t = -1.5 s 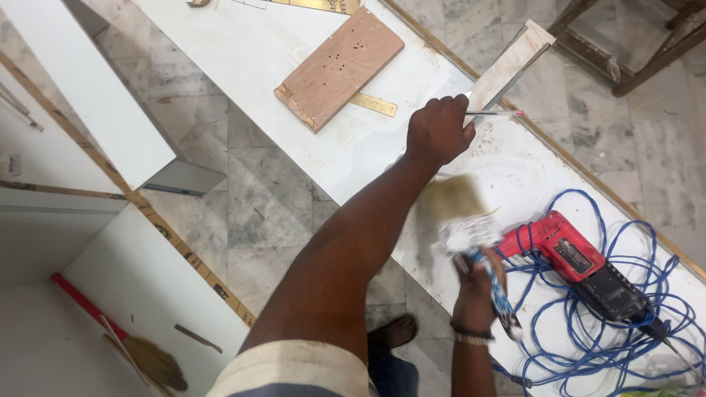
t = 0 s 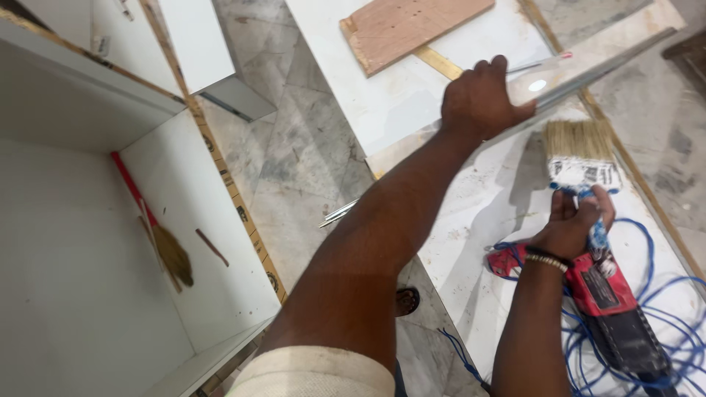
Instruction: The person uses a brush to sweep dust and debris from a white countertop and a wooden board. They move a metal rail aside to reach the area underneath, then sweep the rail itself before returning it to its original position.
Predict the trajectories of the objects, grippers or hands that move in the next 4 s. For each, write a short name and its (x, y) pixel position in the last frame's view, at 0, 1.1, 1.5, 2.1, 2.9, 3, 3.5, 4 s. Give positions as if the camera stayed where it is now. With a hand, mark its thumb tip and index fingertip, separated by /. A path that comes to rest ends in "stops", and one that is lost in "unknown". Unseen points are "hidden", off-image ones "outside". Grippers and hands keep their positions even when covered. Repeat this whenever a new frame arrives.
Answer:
wide paintbrush with blue and white handle: (585, 182) (415, 278) (474, 212) (391, 304) (395, 294) (433, 245) (451, 205) (468, 214)
right hand: (582, 203)/(584, 191) (400, 264)/(397, 254) (478, 229)/(481, 215) (362, 290)/(359, 277) (381, 283)/(379, 275) (444, 241)/(442, 234) (443, 220)/(447, 212) (477, 239)/(477, 222)

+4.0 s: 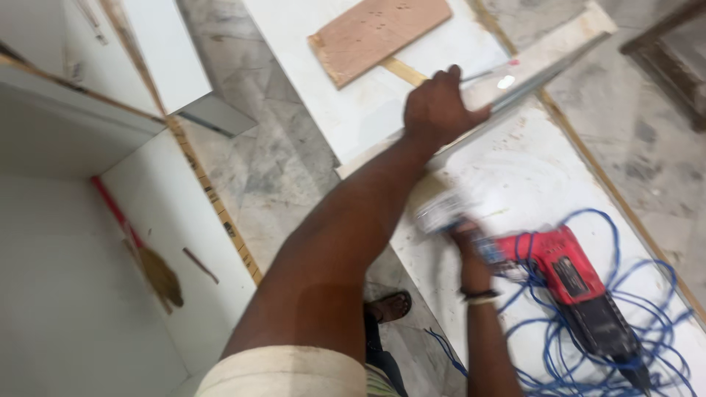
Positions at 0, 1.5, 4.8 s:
wide paintbrush with blue and white handle: (447, 215) (572, 122) (455, 223)
left hand: (491, 109)/(456, 77) (491, 120)/(454, 95) (500, 108)/(450, 92)
right hand: (457, 238)/(456, 221) (597, 118)/(592, 117) (464, 236)/(458, 226)

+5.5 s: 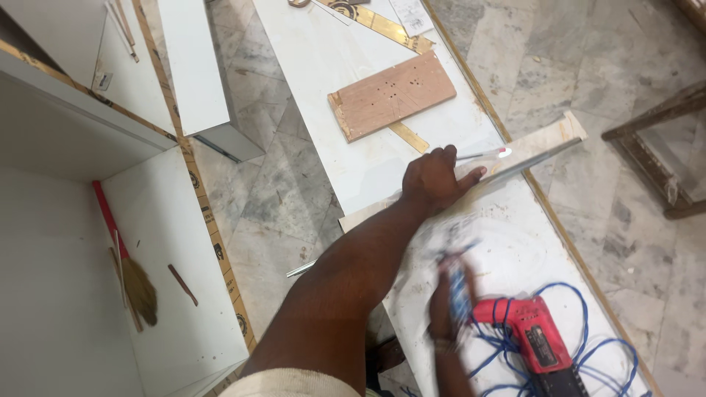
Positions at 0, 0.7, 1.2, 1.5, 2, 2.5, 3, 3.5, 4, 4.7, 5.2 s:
wide paintbrush with blue and white handle: (452, 251) (446, 253) (557, 273) (481, 233) (552, 215) (605, 211) (466, 262) (489, 226) (430, 302) (455, 296) (383, 295)
left hand: (485, 172)/(450, 160) (474, 166)/(446, 163) stops
right hand: (446, 268)/(453, 257) (443, 277)/(444, 267) (578, 323)/(574, 306) (489, 250)/(492, 245) (571, 230)/(566, 226) (613, 225)/(619, 219) (499, 278)/(489, 268) (486, 250)/(494, 245) (447, 312)/(439, 308) (480, 298)/(471, 295) (375, 295)/(373, 288)

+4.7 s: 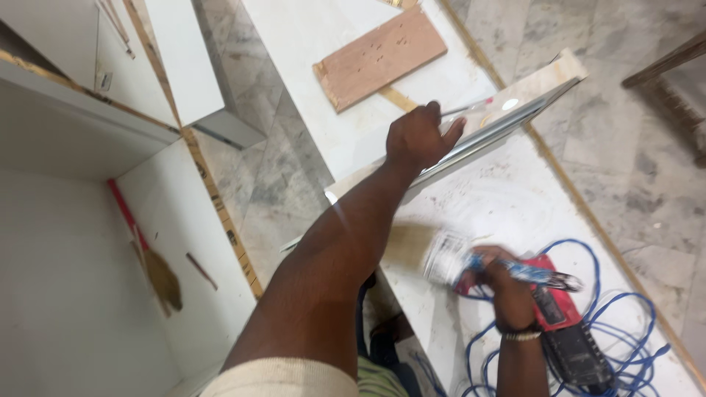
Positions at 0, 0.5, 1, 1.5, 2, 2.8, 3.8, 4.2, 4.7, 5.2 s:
wide paintbrush with blue and white handle: (458, 261) (386, 266) (501, 227) (372, 323) (363, 292) (340, 306) (437, 328) (389, 332) (358, 324) (338, 354)
marble-patterned board with metal slide rail: (466, 132) (464, 129) (467, 132) (470, 133) (475, 138) (481, 139) (480, 138) (478, 138) (474, 137) (472, 132)
thin pen with red cap: (462, 108) (461, 108) (466, 107) (479, 110) (481, 113) (485, 116) (491, 113) (491, 114) (487, 114) (481, 109)
left hand: (464, 122)/(437, 123) (463, 120)/(436, 121) (474, 126)/(440, 121) (490, 140)/(450, 115) (496, 146)/(458, 118) (497, 146)/(460, 123) (497, 144)/(459, 125) (497, 145)/(459, 125) (493, 145)/(455, 125) (488, 141)/(451, 118)
right hand: (483, 262)/(475, 259) (378, 266)/(376, 260) (495, 244)/(508, 236) (357, 313)/(346, 320) (376, 303)/(374, 291) (349, 308)/(350, 296) (451, 384)/(450, 352) (417, 374)/(409, 345) (370, 350)/(368, 335) (353, 333)/(352, 321)

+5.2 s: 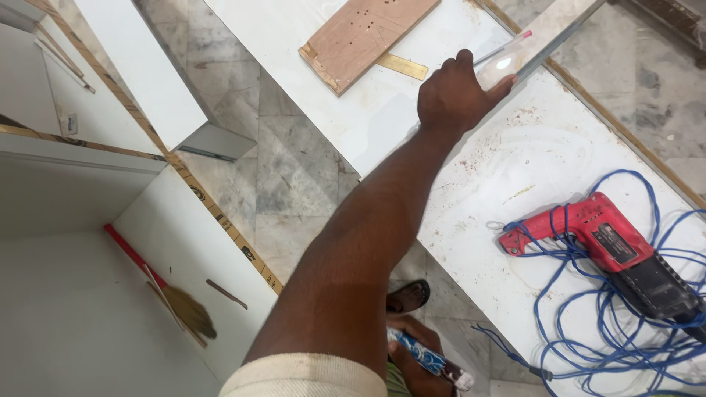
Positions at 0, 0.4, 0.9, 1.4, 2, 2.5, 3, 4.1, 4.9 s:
wide paintbrush with blue and white handle: (404, 342) (441, 274) (493, 256) (516, 237) (410, 309) (475, 186) (484, 240) (598, 112) (507, 218)
right hand: (415, 317)/(407, 305) (477, 313)/(464, 291) (526, 314)/(518, 292) (554, 270)/(541, 252) (418, 291)/(404, 293) (494, 201)/(493, 190) (525, 260)/(504, 248) (670, 101)/(641, 108) (540, 223)/(525, 213)

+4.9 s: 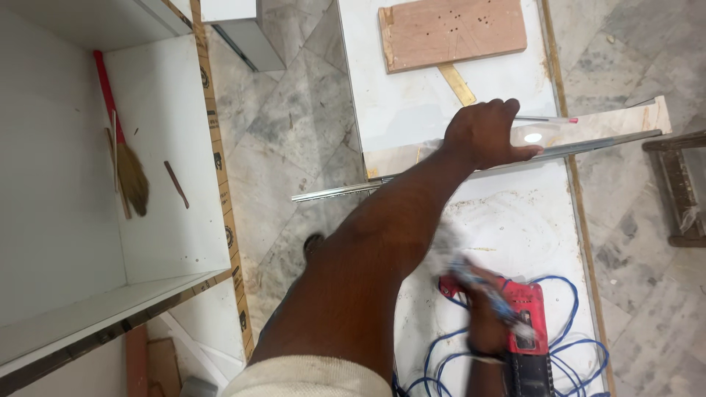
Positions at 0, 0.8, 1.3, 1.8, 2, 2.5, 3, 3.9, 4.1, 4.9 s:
wide paintbrush with blue and white handle: (458, 265) (435, 269) (429, 259) (595, 249) (595, 251) (408, 269) (458, 239) (384, 267) (466, 233) (462, 243)
left hand: (537, 154)/(506, 118) (537, 152)/(505, 114) (529, 154)/(496, 120) (527, 154)/(492, 123) (526, 153)/(492, 122) (528, 156)/(496, 121) (536, 165)/(506, 128) (535, 162)/(505, 126) stops
right hand: (480, 284)/(473, 269) (417, 274)/(417, 254) (442, 241)/(416, 231) (613, 289)/(593, 271) (602, 294)/(587, 271) (458, 286)/(440, 281) (498, 286)/(472, 270) (420, 265)/(391, 259) (517, 271)/(491, 252) (484, 275)/(469, 262)

